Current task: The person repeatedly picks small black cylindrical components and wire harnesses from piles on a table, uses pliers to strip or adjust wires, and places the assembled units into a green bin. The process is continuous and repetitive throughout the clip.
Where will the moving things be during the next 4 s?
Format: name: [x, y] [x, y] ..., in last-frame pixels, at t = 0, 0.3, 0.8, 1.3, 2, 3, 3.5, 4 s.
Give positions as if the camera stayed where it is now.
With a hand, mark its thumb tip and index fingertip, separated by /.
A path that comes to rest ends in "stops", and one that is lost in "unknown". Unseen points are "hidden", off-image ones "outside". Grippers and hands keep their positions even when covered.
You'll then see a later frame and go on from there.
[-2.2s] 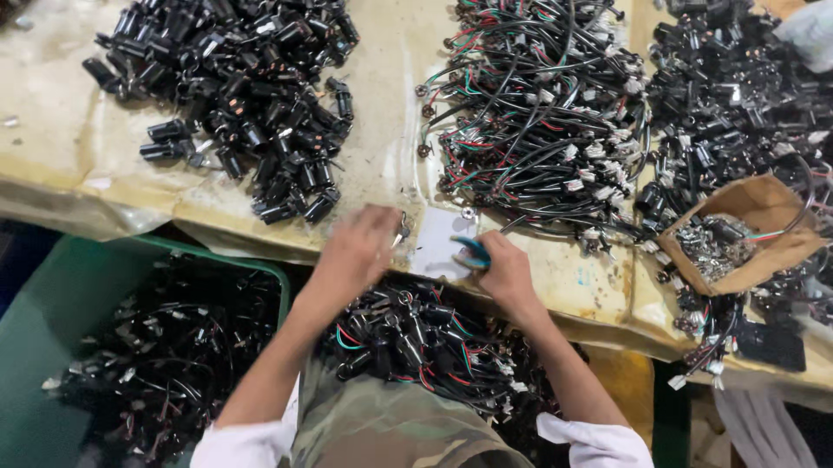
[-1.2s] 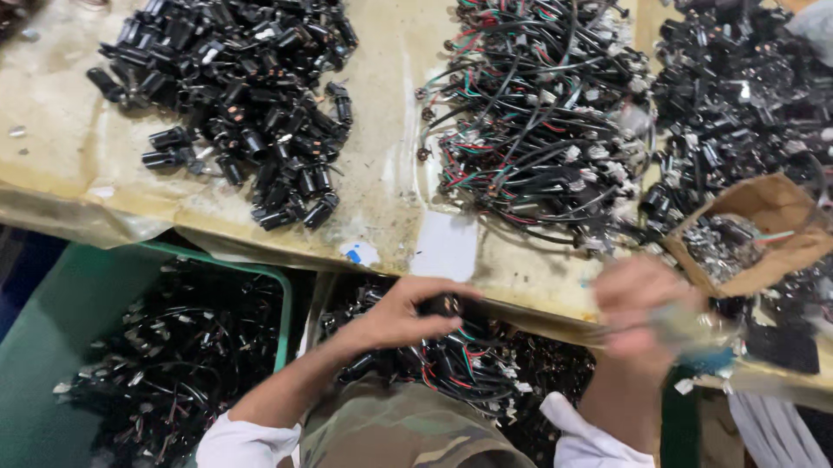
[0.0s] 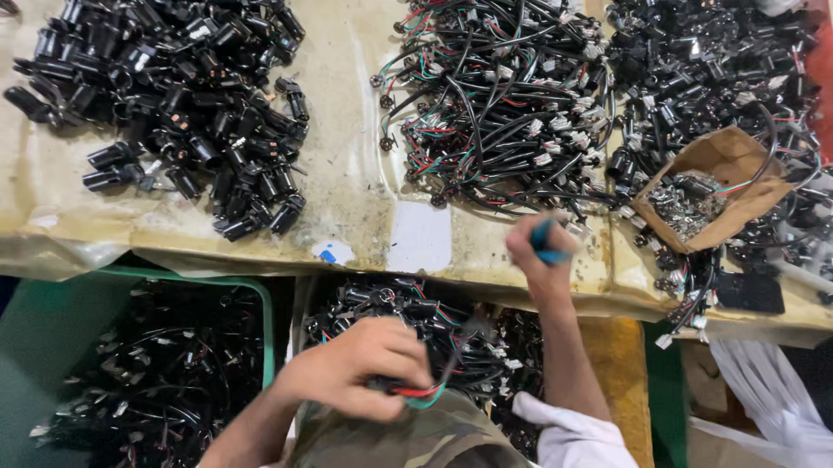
blue-handled pliers: [549, 242] [422, 189] [416, 237] [413, 233] [464, 296] [435, 327] [519, 322] [519, 326]
black cylindrical switch housing: [384, 382] [421, 338] hidden hidden hidden hidden hidden hidden
black cylindrical switch housing: [286, 214] [286, 214] [289, 209] [366, 237] [406, 302] [398, 340] [427, 355] [428, 383]
black wire harness with connector: hidden [474, 194] [445, 205] [445, 193] [378, 159] [393, 259] [411, 272] [420, 286]
left hand: [408, 403]/[424, 382] [415, 392]/[444, 353] [302, 222]/[284, 200] [351, 223]/[383, 224] [423, 326]/[423, 307] [414, 364]/[411, 348] [436, 372]/[418, 357] [448, 400]/[430, 383]
right hand: [507, 241]/[516, 246] [421, 188]/[416, 164] [406, 244]/[410, 228] [425, 243]/[422, 223] [437, 312]/[443, 291] [415, 348]/[424, 323] [557, 342]/[495, 330] [568, 343]/[506, 357]

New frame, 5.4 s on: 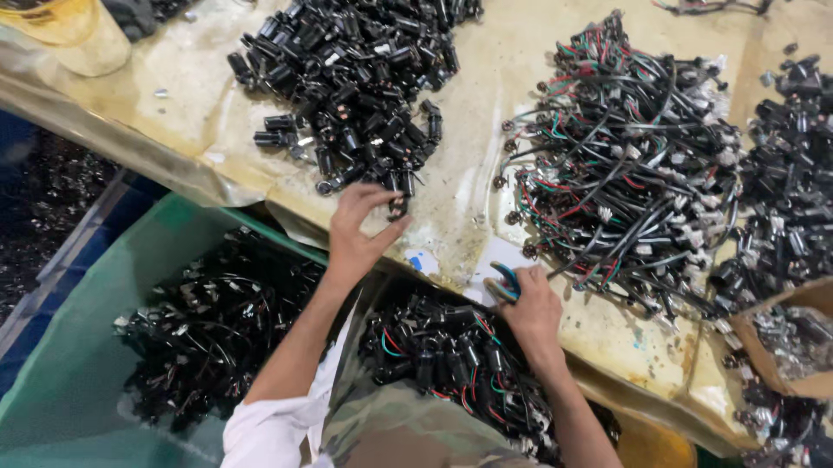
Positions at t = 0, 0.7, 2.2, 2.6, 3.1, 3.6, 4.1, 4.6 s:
blue-handled pliers: [505, 281] [524, 293] [618, 383] [620, 394] [626, 268] [508, 280] [549, 291] [530, 350]
black cylindrical switch housing: [397, 207] [465, 268] [492, 376] [502, 359] hidden hidden hidden hidden
black cylindrical switch housing: hidden [446, 127] [446, 127] [446, 127] [446, 127] [470, 142] [492, 257] [496, 342]
black wire harness with connector: [562, 266] [562, 266] [506, 304] [515, 298] hidden hidden hidden hidden
black wire harness with connector: hidden hidden hidden hidden [588, 267] [562, 260] [587, 254] [533, 286]
left hand: [403, 219]/[395, 195] [468, 250]/[474, 268] [501, 387]/[495, 371] [520, 378]/[514, 351] [490, 254]/[497, 222] [464, 157]/[457, 139] [504, 278]/[495, 256] [498, 376]/[498, 354]
right hand: [494, 291]/[511, 275] [502, 293]/[513, 283] [625, 408]/[582, 387] [618, 408]/[579, 390] [616, 265]/[621, 255] [503, 291]/[513, 268] [523, 292]/[535, 283] [520, 356]/[520, 333]

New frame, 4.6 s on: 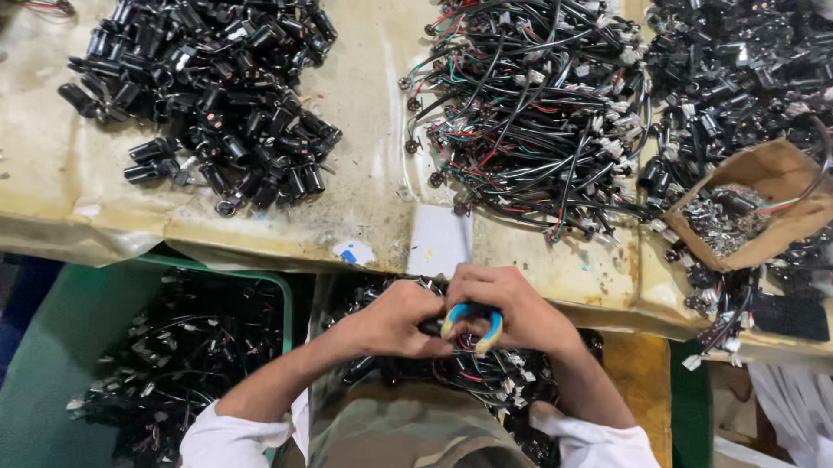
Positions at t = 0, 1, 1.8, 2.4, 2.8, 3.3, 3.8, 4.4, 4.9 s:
blue-handled pliers: [472, 321] [571, 272] [637, 167] [437, 254] [439, 264] [478, 238] [475, 283] [564, 328] [484, 239]
black cylindrical switch housing: [432, 326] [387, 399] hidden hidden hidden hidden hidden hidden hidden
black cylindrical switch housing: hidden hidden [328, 113] [398, 187] [418, 193] [413, 221] [431, 307] [462, 341] [379, 327]
black wire harness with connector: [465, 254] [462, 366] hidden hidden hidden hidden hidden hidden hidden
black wire harness with connector: hidden hidden hidden [476, 210] [477, 215] [458, 213] [444, 230] [462, 268] [450, 271]
left hand: [450, 353]/[446, 330] [406, 431]/[434, 417] [325, 126]/[319, 116] [412, 211]/[402, 181] [402, 177]/[433, 169] [415, 202]/[428, 210] [446, 329]/[450, 308] [490, 355]/[471, 334] [414, 345]/[427, 326]
right hand: [465, 329]/[459, 308] [526, 258]/[533, 260] [622, 156]/[613, 158] [437, 260]/[429, 239] [439, 270]/[433, 249] [459, 242]/[465, 231] [441, 320]/[447, 292] [570, 341]/[528, 345] [478, 238]/[472, 223]

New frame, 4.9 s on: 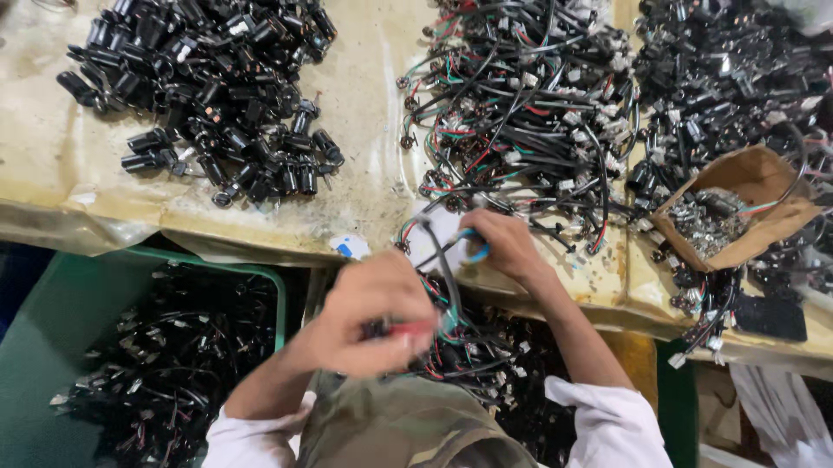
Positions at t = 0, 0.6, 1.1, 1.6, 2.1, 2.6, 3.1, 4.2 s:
blue-handled pliers: [475, 244] [537, 194] [511, 228] [449, 246] [443, 252] [549, 283] [467, 281] [462, 217]
black cylindrical switch housing: [327, 147] [327, 147] [377, 178] [412, 211] [416, 255] [432, 275] [425, 297] hidden
black wire harness with connector: hidden hidden hidden [510, 206] [494, 204] [480, 283] [444, 227] hidden
left hand: [410, 346]/[423, 328] [368, 206]/[382, 169] [373, 187]/[369, 165] [422, 227]/[414, 197] [418, 269]/[432, 260] [445, 294]/[453, 272] [442, 304]/[440, 289] [379, 254]/[393, 226]
right hand: [469, 243]/[463, 229] [545, 213]/[543, 194] [499, 207]/[497, 214] [449, 263]/[458, 231] [440, 262]/[447, 241] [495, 263]/[506, 264] [432, 284]/[448, 273] [442, 221]/[448, 213]

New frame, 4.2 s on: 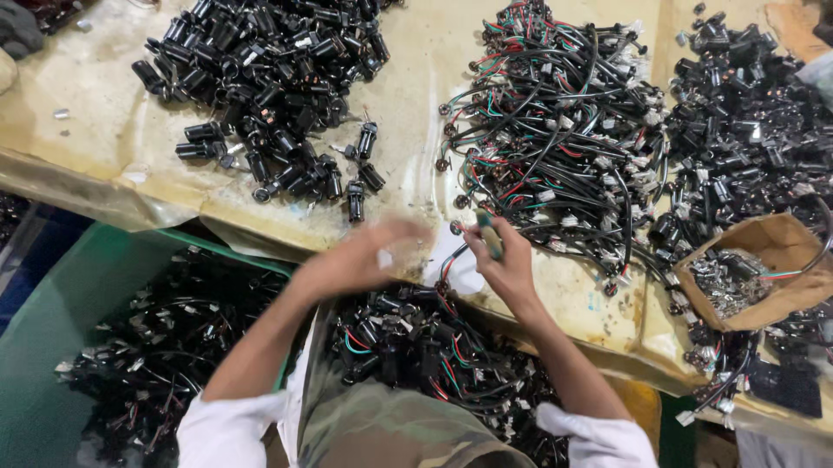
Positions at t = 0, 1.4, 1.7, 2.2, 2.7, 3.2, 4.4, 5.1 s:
blue-handled pliers: [491, 239] [490, 307] [500, 300] [563, 365] [462, 296] [467, 265] [495, 322] [579, 397]
black cylindrical switch housing: [371, 177] [454, 313] [450, 306] [475, 357] hidden hidden hidden hidden
black cylindrical switch housing: hidden [345, 179] [345, 179] [345, 179] [345, 179] [376, 187] [456, 327] [490, 407]
black wire harness with connector: [501, 229] [483, 244] [475, 255] [485, 287] [471, 386] hidden hidden hidden
black wire harness with connector: [466, 247] [466, 247] [466, 247] [466, 247] [484, 230] [502, 230] [460, 241] [489, 319]
left hand: [410, 263]/[428, 237] [471, 344]/[467, 324] [464, 318]/[457, 303] [496, 375]/[484, 351] [412, 396]/[454, 376] [384, 198]/[374, 176] [465, 352]/[473, 330] [490, 428]/[468, 403]
right hand: [470, 241]/[477, 234] [473, 323]/[482, 303] [465, 297]/[484, 292] [582, 388]/[531, 371] [456, 299]/[442, 278] [457, 273]/[464, 258] [478, 338]/[486, 315] [603, 429]/[541, 405]

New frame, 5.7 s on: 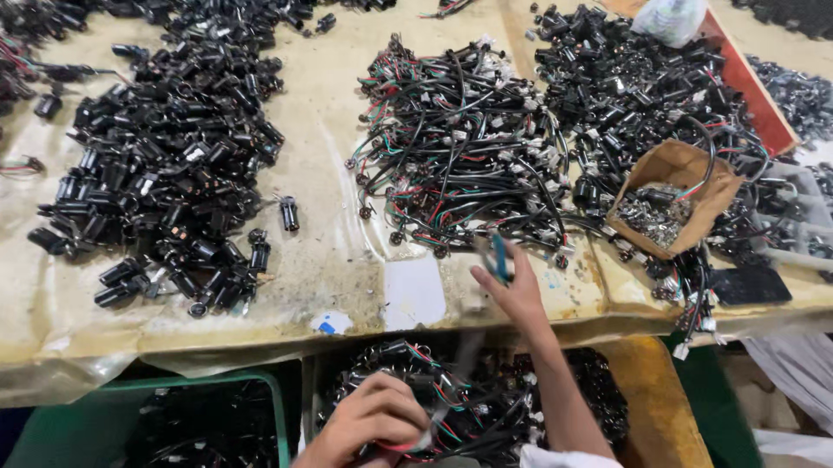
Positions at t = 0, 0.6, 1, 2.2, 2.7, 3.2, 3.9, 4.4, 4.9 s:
blue-handled pliers: [497, 259] [472, 247] [472, 247] [472, 247] [472, 247] [472, 247] [457, 244] [453, 245] [446, 242]
bunch of wired black switches: [436, 400] [436, 400] [452, 428] [346, 430] outside outside stops
left hand: [411, 449]/[420, 437] [462, 467]/[509, 366] [510, 427]/[486, 369] outside/[310, 372] outside [203, 462]/[181, 463] [244, 245]/[176, 220] [235, 243]/[180, 228] [399, 346]/[403, 313]
right hand: [471, 267]/[499, 235] outside [517, 441]/[495, 437] [415, 398]/[384, 375] outside [320, 357]/[322, 322] [435, 258]/[453, 241] [431, 255]/[449, 240] [429, 254]/[447, 240]

